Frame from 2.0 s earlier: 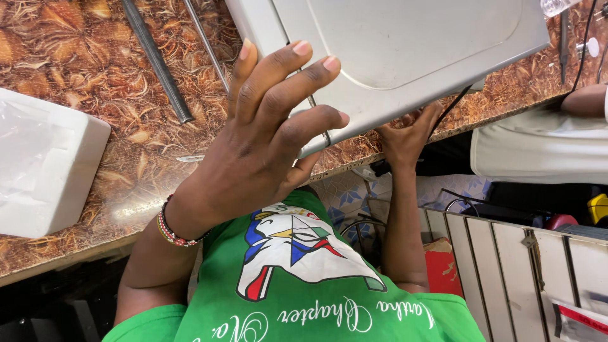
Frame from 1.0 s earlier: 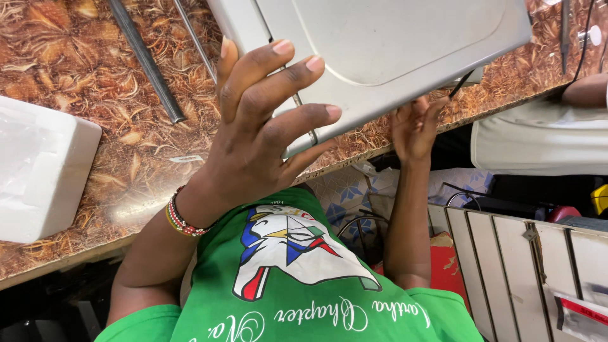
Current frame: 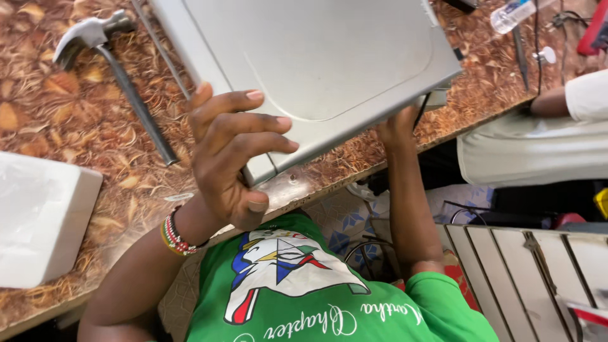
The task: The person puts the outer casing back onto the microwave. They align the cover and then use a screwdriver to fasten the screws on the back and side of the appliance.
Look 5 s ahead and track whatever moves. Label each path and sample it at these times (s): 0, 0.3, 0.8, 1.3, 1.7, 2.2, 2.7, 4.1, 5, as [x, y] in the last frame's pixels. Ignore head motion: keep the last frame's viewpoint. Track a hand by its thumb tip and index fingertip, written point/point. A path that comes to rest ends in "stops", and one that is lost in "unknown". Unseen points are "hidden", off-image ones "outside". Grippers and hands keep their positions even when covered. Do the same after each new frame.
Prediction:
silver microwave oven: [304, 52] [305, 28] [285, 6] outside outside [294, 0] [303, 14] [308, 25] [316, 20]
claw hammer: [122, 81] [122, 81] [122, 81] [122, 81] [122, 81] [122, 81] [122, 81] [39, 125] outside
white foam packing block: [43, 219] [43, 219] [43, 219] [43, 219] [43, 219] [43, 219] [43, 219] outside outside
left hand: [255, 209]/[290, 151] [225, 162]/[266, 109] [214, 54]/[283, 18] [168, 2]/[266, 23] outside outside outside [108, 191]/[67, 145] [176, 134]/[149, 71]
right hand: [410, 91]/[389, 76] [462, 102]/[437, 105] outside outside outside outside outside [489, 62]/[442, 67] [493, 66]/[446, 58]

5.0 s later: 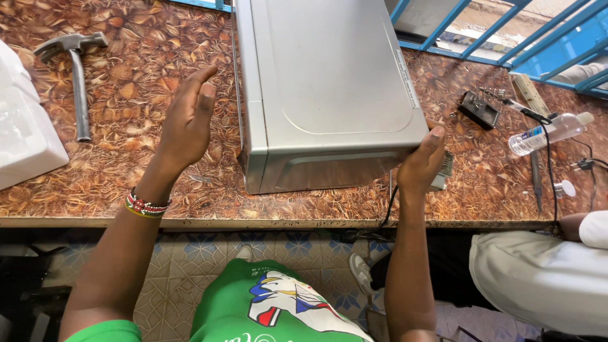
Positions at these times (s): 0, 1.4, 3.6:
silver microwave oven: [328, 81] [299, 109] [261, 130]
right hand: [441, 138]/[419, 132] [360, 201]/[359, 176] [299, 251]/[327, 226]

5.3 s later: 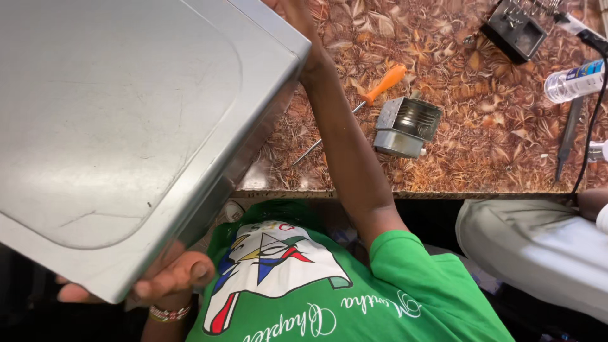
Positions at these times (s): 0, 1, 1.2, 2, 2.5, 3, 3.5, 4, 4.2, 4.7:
silver microwave oven: [119, 119] [157, 72] [161, 53] [188, 97] stops
orange-handled screwdriver: [359, 106] [359, 106] [359, 106] [359, 106] [359, 106] [359, 106] [359, 106] [362, 136] [422, 214] [370, 241]
small metal screw: hidden hidden hidden hidden hidden hidden hidden [223, 234] [246, 237] [301, 213]
left hand: [197, 273]/[140, 297] [260, 205]/[253, 218] [285, 213]/[283, 191] [182, 243]/[200, 234] [242, 214]/[263, 218] [222, 240]/[238, 233] [208, 247]/[218, 248] [215, 247]/[225, 235] [239, 246]/[252, 238] [295, 219]/[306, 213]
right hand: [255, 19]/[235, 13] [320, 36]/[298, 37] [426, 24]/[416, 26] [466, 57]/[461, 53] [243, 252]/[240, 243] [218, 251]/[222, 243] [285, 216]/[280, 209] [351, 168]/[338, 165] [441, 227]/[434, 217] [371, 265]/[352, 253]

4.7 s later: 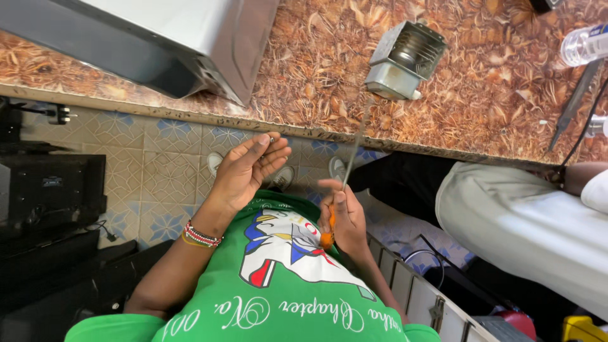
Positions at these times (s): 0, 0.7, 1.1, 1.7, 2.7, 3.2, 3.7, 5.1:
silver microwave oven: [157, 28] [157, 28] [157, 28] [157, 28] [157, 28] [157, 28] [157, 28] outside
orange-handled screwdriver: [345, 182] [291, 187] [248, 203] [225, 198] [230, 194] [283, 153] [356, 31] [335, 37]
small metal screw: [273, 139] [267, 126] [255, 137] [225, 129] [238, 123] [298, 70] hidden hidden
left hand: [265, 143]/[278, 141] [260, 128]/[273, 131] [238, 126]/[264, 133] [228, 104]/[256, 108] [214, 103]/[218, 104] [225, 104]/[222, 104] [211, 107]/[230, 108] unknown
right hand: [341, 200]/[324, 189] [296, 230]/[291, 202] [230, 237]/[240, 213] [197, 235]/[207, 209] [208, 227]/[218, 203] [265, 185]/[276, 155] [320, 87]/[354, 46] [312, 67]/[307, 33]

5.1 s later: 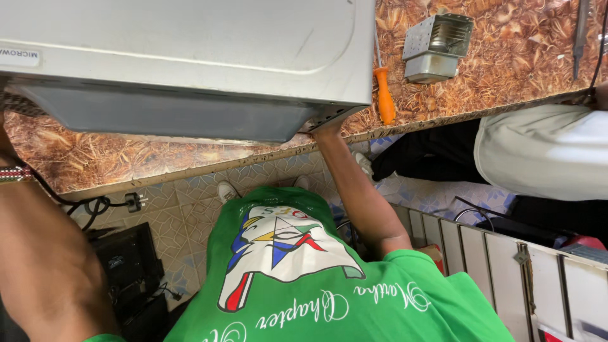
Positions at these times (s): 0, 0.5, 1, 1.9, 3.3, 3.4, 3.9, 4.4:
silver microwave oven: [185, 52] [189, 50] [191, 57] [230, 35] stops
orange-handled screwdriver: [380, 66] [380, 66] [380, 66] [383, 77] [398, 164] [398, 163] [377, 175] [368, 177]
small metal screw: hidden hidden hidden hidden [370, 76] [371, 74] [335, 96] [336, 92]
right hand: [364, 94]/[349, 68] [367, 80]/[349, 67] [355, 87]/[342, 77] [376, 119]/[396, 103] [414, 215]/[414, 205] [413, 214]/[414, 205] [398, 221]/[398, 211] [383, 225]/[386, 208]

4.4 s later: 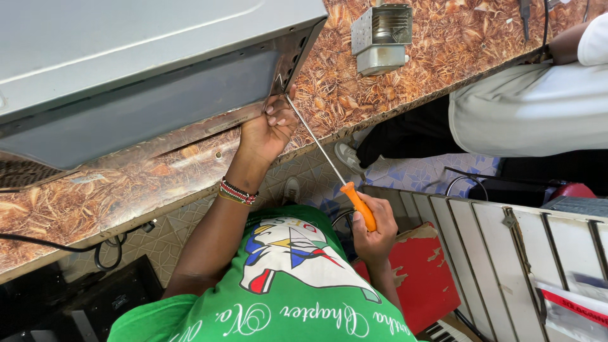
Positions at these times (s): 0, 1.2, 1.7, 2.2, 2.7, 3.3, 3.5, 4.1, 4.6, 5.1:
left hand: [275, 102]/[276, 103] [283, 106]/[299, 93] [320, 163]/[335, 165] [330, 156]/[339, 161] [336, 156]/[347, 160] [337, 155]/[343, 163] [331, 153]/[345, 159] [335, 152]/[350, 158] [331, 155]/[341, 160] [327, 148]/[336, 157]
right hand: [360, 218]/[361, 200] [354, 207]/[330, 210] [352, 194]/[337, 207] [344, 232]/[360, 206] [384, 227]/[364, 211] [366, 222]/[366, 215] [384, 212]/[343, 223] [376, 207]/[347, 220] [362, 211]/[360, 200] [375, 203]/[345, 205]

